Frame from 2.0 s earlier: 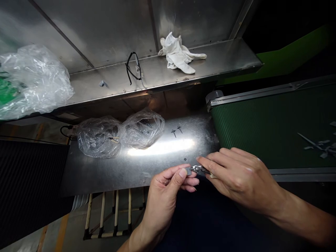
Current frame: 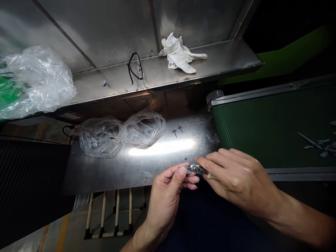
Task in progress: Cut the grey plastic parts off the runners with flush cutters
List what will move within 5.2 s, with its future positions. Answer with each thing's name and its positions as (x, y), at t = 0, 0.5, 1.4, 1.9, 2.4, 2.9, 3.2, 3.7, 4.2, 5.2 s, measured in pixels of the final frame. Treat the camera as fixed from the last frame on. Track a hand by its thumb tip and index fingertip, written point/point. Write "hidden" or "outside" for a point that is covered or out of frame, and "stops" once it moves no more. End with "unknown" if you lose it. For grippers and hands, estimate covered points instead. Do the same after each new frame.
flush cutters with cream handles: (201, 171) (201, 171) (205, 166) (205, 167) (204, 167) (202, 170) (201, 170) (201, 170) (202, 165) (204, 164)
left hand: (184, 168)/(189, 165) (185, 168)/(190, 165) (183, 166)/(186, 163) (183, 163)/(184, 167) (183, 163)/(185, 170) (184, 164)/(188, 176) (183, 164)/(189, 176) (182, 164)/(188, 174) (182, 166)/(187, 172) (186, 167)/(188, 169)
right hand: (207, 168)/(197, 163) (205, 169)/(197, 163) (206, 166)/(200, 161) (205, 167)/(198, 162) (204, 167)/(198, 162) (204, 168)/(198, 163) (203, 167)/(197, 159) (202, 168)/(196, 160) (202, 165)/(196, 158) (192, 169)/(190, 168)

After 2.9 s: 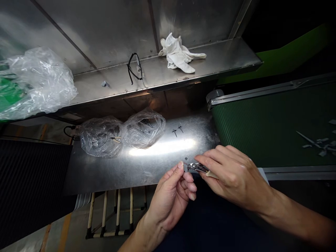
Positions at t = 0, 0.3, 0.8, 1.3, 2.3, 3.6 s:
flush cutters with cream handles: (202, 169) (200, 169) (200, 169) (202, 163) (203, 163) (207, 175)
small grey plastic part: (185, 167) (186, 168) (185, 167) (185, 169) (187, 168) (156, 158)
left hand: (184, 162)/(188, 174) (182, 163)/(188, 174) (181, 163)/(187, 172) (182, 165)/(187, 171) (186, 166)/(188, 168) (154, 151)/(156, 152)
right hand: (204, 167)/(197, 162) (202, 165)/(196, 158) (201, 167)/(195, 159) (201, 164)/(195, 156) (192, 167)/(189, 167) (197, 176)/(194, 173)

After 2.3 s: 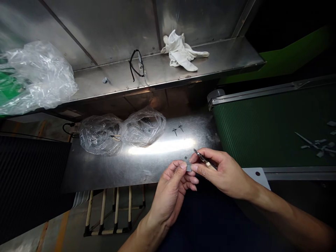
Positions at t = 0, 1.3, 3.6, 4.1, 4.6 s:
flush cutters with cream handles: (205, 161) (208, 174) (254, 216) (270, 199) hidden
small grey plastic part: (188, 167) (156, 157) hidden hidden hidden
left hand: (187, 164)/(189, 166) (154, 150)/(156, 150) (229, 161)/(213, 161) (240, 193)/(235, 193) (236, 193)/(229, 194)
right hand: (193, 166)/(191, 165) (197, 175)/(195, 172) (250, 222)/(244, 205) (263, 195)/(262, 193) (230, 163)/(231, 161)

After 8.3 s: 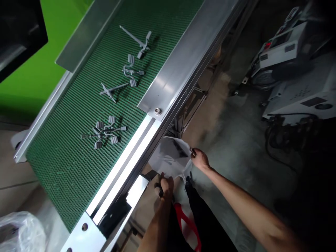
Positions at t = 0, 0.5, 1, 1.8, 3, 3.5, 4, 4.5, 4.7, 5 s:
flush cutters with cream handles: (193, 152) (183, 150) (179, 159) (185, 164) hidden hidden hidden hidden hidden hidden
grey plastic runner with parts: (97, 135) (97, 135) (97, 135) (97, 135) (97, 135) (97, 135) (95, 134) (55, 188) (37, 219) outside
white woven sack: (171, 157) (171, 161) (167, 159) (163, 171) stops
right hand: (189, 152)/(190, 150) (179, 151)/(180, 148) (175, 159)/(177, 157) (178, 166)/(177, 164) unknown

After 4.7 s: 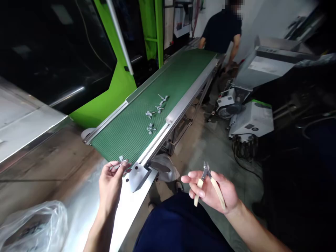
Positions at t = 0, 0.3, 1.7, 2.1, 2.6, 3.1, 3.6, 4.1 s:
flush cutters with cream handles: (207, 180) (193, 183) outside outside outside outside outside outside
grey plastic runner with parts: (122, 163) (125, 182) outside outside outside outside outside outside
left hand: (127, 161)/(120, 161) (126, 179)/(125, 178) outside outside outside outside outside outside
right hand: (211, 171)/(191, 174) (193, 172)/(179, 179) outside outside outside outside outside outside

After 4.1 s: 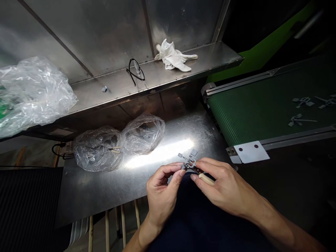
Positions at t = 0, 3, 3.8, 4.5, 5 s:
flush cutters with cream handles: (200, 174) (185, 154) (194, 158) (190, 166) (192, 167)
grey plastic runner with parts: (188, 160) (172, 158) (173, 155) (181, 159) (182, 161)
left hand: (182, 171)/(181, 168) (173, 160)/(172, 158) (171, 161)/(169, 154) (177, 163)/(177, 158) (179, 164)/(178, 160)
right hand: (195, 175)/(187, 168) (174, 159)/(172, 159) (188, 162)/(183, 157) (191, 168)/(183, 166) (195, 166)/(187, 167)

